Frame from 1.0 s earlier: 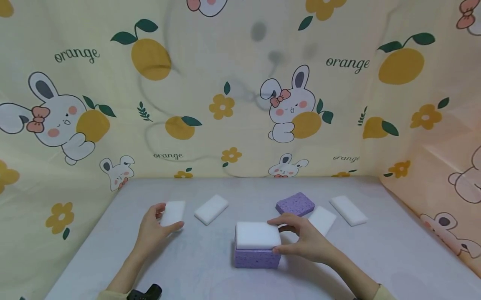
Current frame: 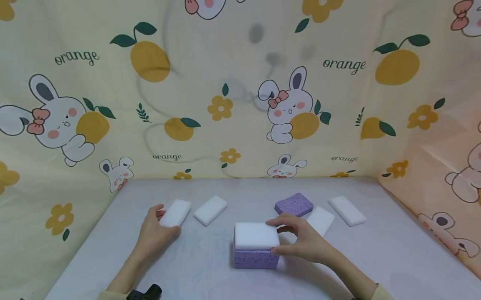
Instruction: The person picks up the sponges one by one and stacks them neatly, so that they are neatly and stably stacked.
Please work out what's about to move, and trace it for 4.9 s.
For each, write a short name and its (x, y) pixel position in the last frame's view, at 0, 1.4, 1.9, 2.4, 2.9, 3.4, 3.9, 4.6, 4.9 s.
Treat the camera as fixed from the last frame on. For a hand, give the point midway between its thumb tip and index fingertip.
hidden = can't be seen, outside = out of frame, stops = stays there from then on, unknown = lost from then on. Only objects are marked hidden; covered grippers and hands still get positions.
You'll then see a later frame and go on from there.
white sponge: (175, 213) (205, 202) (213, 205) (234, 218) (254, 228) stops
left hand: (175, 217) (201, 206) (209, 211) (227, 224) (246, 225) stops

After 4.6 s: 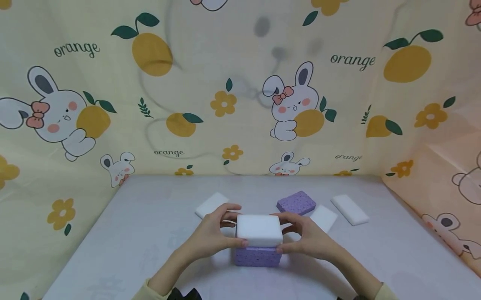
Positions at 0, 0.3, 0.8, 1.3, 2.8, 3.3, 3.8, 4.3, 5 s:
white sponge: (322, 220) (322, 220) (322, 220) (319, 224) (316, 213) (296, 202) (274, 207) (260, 218) (258, 222)
right hand: (279, 232) (310, 214) (332, 212) (331, 216) (328, 210) (310, 203) (292, 208) (279, 216) (277, 219)

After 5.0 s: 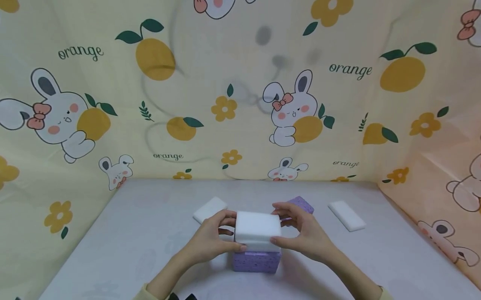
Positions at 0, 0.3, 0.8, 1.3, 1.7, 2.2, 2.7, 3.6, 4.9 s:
left hand: (247, 230) (248, 231) (249, 230) (230, 218) (210, 209) (206, 211) (206, 212) (206, 214) (206, 216)

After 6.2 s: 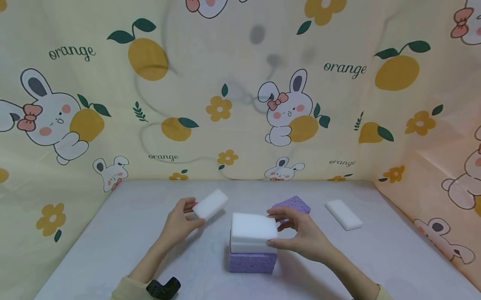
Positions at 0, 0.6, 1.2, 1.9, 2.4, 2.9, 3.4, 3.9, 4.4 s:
white sponge: (210, 205) (219, 197) (226, 192) (253, 211) (256, 218) stops
left hand: (204, 209) (212, 203) (217, 199) (237, 214) stops

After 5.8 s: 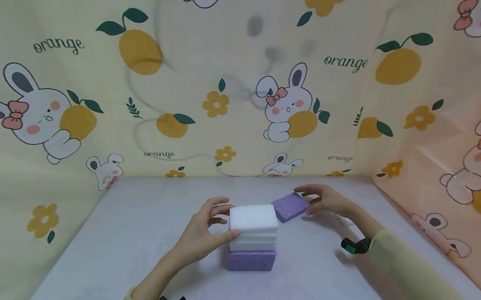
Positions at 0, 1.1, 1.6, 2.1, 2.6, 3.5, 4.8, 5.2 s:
purple sponge: (290, 207) (290, 207) (290, 197) (288, 192) (281, 194) (254, 210) stops
right hand: (305, 200) (300, 201) (304, 193) (303, 189) (298, 192) (272, 209) (275, 209) (278, 205)

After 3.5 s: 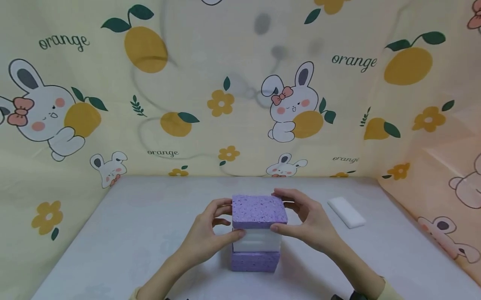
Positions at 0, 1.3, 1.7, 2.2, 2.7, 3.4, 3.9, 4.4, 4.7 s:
white sponge: (346, 212) (346, 212) (346, 212) (346, 212) (346, 212) (346, 216) (343, 216) (336, 208) (321, 204)
right hand: (277, 210) (279, 210) (283, 206) (314, 190) (355, 206) (353, 214) (353, 217) (346, 207) (330, 201)

